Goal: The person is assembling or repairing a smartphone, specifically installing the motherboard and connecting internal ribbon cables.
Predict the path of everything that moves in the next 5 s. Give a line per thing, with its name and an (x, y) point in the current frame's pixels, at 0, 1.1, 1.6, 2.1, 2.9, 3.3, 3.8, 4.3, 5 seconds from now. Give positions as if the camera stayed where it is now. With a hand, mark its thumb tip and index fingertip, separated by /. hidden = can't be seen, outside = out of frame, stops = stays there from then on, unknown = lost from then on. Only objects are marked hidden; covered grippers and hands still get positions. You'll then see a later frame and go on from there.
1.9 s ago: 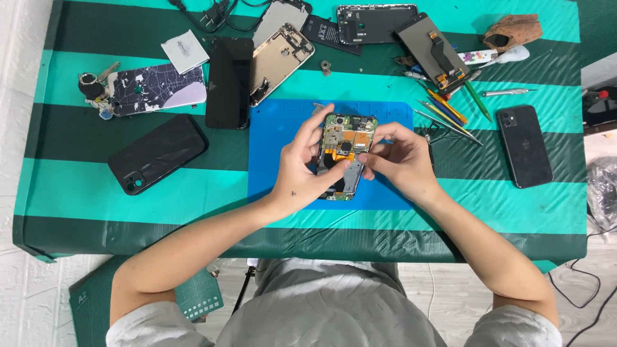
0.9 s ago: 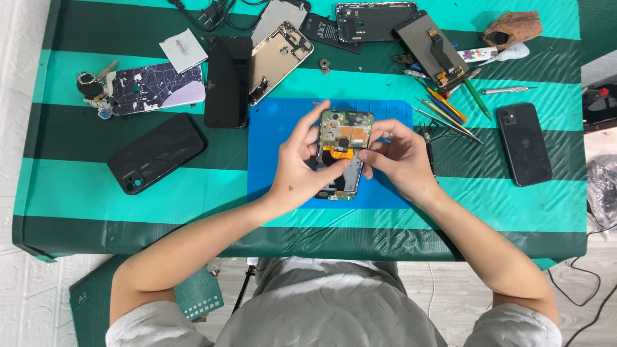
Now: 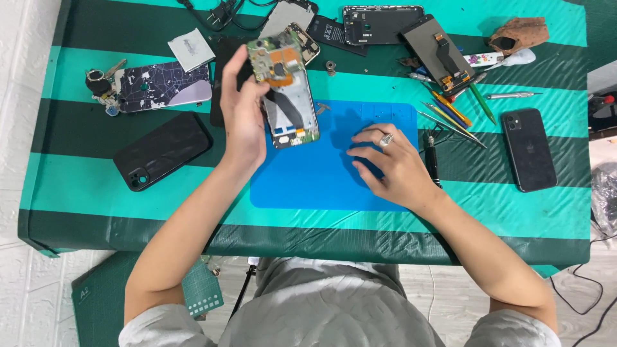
opened smartphone chassis with exposed motherboard: (284, 92) (270, 87) (269, 88) (269, 87) (277, 91) (307, 116) (334, 135) (339, 139) (338, 133)
small thin metal bracket: (321, 110) hidden hidden hidden (338, 103) (383, 128) (377, 130) (380, 130) (380, 136)
left hand: (261, 84)/(247, 50) (253, 71)/(233, 35) (251, 73)/(232, 37) (250, 74)/(231, 40) (256, 77)/(240, 44) (291, 98)/(278, 66) (331, 138)/(318, 81) (338, 153)/(326, 88) (323, 156)/(316, 82)
right hand: (351, 165)/(349, 154) (312, 114)/(325, 110) (313, 115)/(321, 109) (318, 111)/(325, 109) (345, 97)/(340, 99) (371, 135)/(370, 125) (383, 131)/(382, 121) (385, 138)/(387, 130) (381, 137)/(373, 129)

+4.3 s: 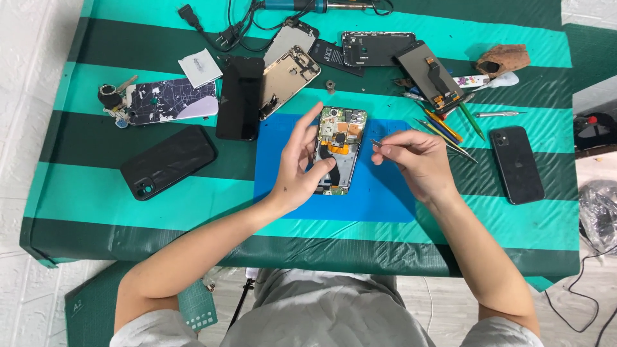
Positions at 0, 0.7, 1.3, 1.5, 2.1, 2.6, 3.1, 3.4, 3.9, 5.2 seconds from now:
opened smartphone chassis with exposed motherboard: (337, 151) (336, 146) (343, 144) (346, 147) (347, 148) (350, 150) (351, 152) (350, 151) (338, 161) (341, 164)
small thin metal bracket: (376, 144) (376, 149) (371, 140) (365, 146) (368, 144) (369, 147) (376, 153) (392, 143) hidden hidden
left hand: (336, 165)/(325, 104) (322, 168)/(317, 99) (322, 159)/(323, 100) (326, 162)/(330, 107) (329, 164)/(333, 111) (334, 162)/(336, 106) (331, 167)/(337, 115) (323, 165)/(334, 122) (320, 154)/(348, 123) (333, 179)/(361, 133)
right hand: (380, 151)/(383, 144) (377, 151)/(370, 143) (375, 149)/(379, 139) (371, 152)/(375, 143) (371, 151)/(379, 134) (369, 154)/(379, 135) (370, 161)/(372, 142) (383, 146)/(380, 140) (371, 158)/(376, 142) (359, 150)/(353, 151)

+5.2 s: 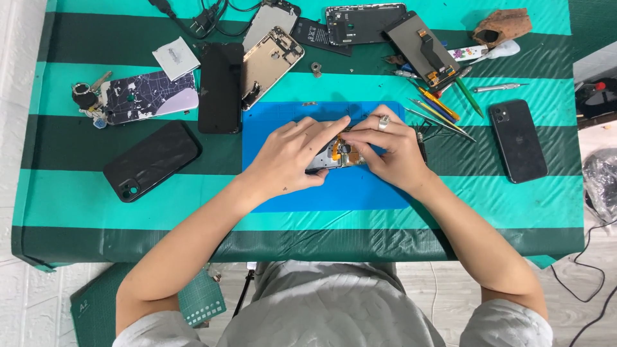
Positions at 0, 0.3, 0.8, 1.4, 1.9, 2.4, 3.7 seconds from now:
left hand: (323, 168)/(348, 119) (322, 167)/(349, 119) (322, 168)/(349, 121) (323, 168)/(348, 120) (326, 167)/(348, 119) (326, 167)/(343, 138) (338, 150)/(331, 142)
right hand: (347, 138)/(341, 138) (348, 138)/(342, 139) (347, 137)/(340, 138) (347, 136)/(339, 138) (347, 136)/(339, 131) (348, 137)/(346, 126) (337, 158)/(342, 139)

